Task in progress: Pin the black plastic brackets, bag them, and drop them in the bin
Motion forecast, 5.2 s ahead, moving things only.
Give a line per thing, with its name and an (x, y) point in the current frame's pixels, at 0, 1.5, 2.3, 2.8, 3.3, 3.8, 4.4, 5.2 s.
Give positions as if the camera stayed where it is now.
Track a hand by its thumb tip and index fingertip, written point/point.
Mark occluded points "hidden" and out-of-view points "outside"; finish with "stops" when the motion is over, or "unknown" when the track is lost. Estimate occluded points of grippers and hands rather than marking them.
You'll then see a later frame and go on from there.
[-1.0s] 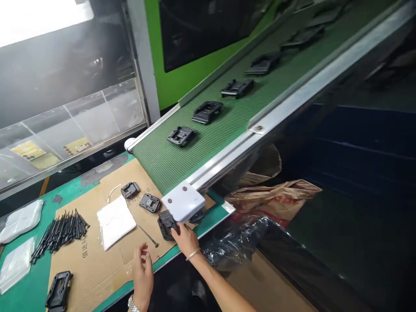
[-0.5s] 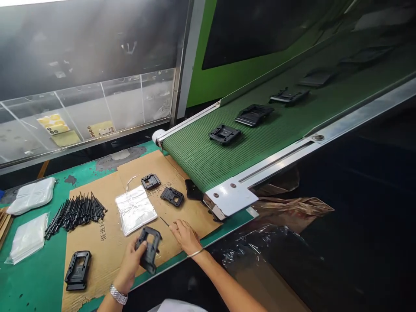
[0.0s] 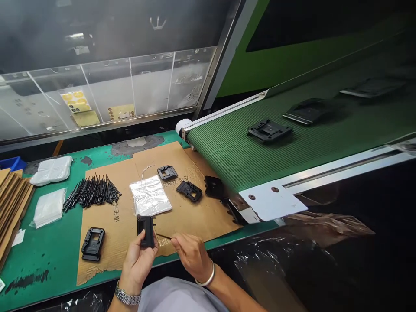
black plastic bracket: (146, 231) (165, 257) (181, 295) (166, 286) (171, 274) (154, 256) (155, 256) (163, 271)
thin black pin: (165, 237) (192, 259) (190, 254) (197, 306) (179, 253) (179, 258) (177, 263) (172, 235)
left hand: (146, 231)/(146, 227) (170, 254)/(167, 249) (188, 276)/(180, 284) (173, 266)/(171, 273) (177, 262)/(172, 256) (153, 238)/(152, 234) (157, 237)/(159, 239) (163, 250)/(155, 234)
right hand: (175, 236)/(175, 243) (200, 260)/(206, 267) (199, 249)/(208, 259) (208, 289)/(220, 291) (190, 270)/(195, 267) (188, 255)/(185, 262) (184, 272)/(191, 275) (182, 236)/(186, 246)

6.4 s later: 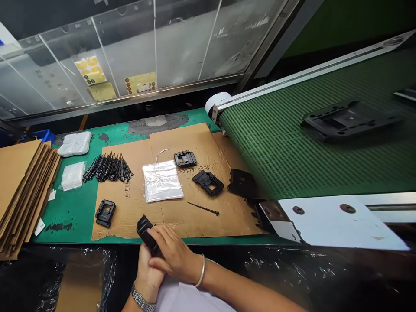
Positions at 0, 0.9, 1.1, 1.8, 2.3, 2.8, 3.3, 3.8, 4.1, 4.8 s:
black plastic bracket: (149, 237) (173, 222) stops
clear plastic bag: hidden (161, 179) (161, 179) (157, 183) (144, 182) (151, 205) (151, 202) (157, 202) (169, 211) (159, 224)
right hand: (150, 263)/(147, 233) (153, 189)/(153, 192) (152, 185)/(153, 188) (152, 166)/(158, 171) (150, 173)/(155, 179) (151, 199)/(156, 203) (154, 204)/(163, 211) (165, 211)/(171, 213) (164, 221)/(174, 221) (170, 221)/(178, 224)

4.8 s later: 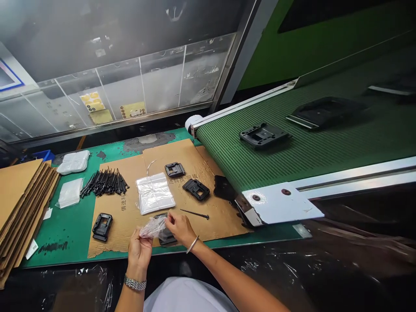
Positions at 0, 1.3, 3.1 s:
black plastic bracket: (166, 233) (183, 221) (156, 242)
clear plastic bag: (153, 227) (144, 235) (163, 246)
left hand: (144, 225)/(141, 229) (136, 241)/(140, 235) (212, 283)/(220, 292)
right hand: (162, 221)/(169, 223) (178, 231)/(178, 238) (172, 239)/(167, 225)

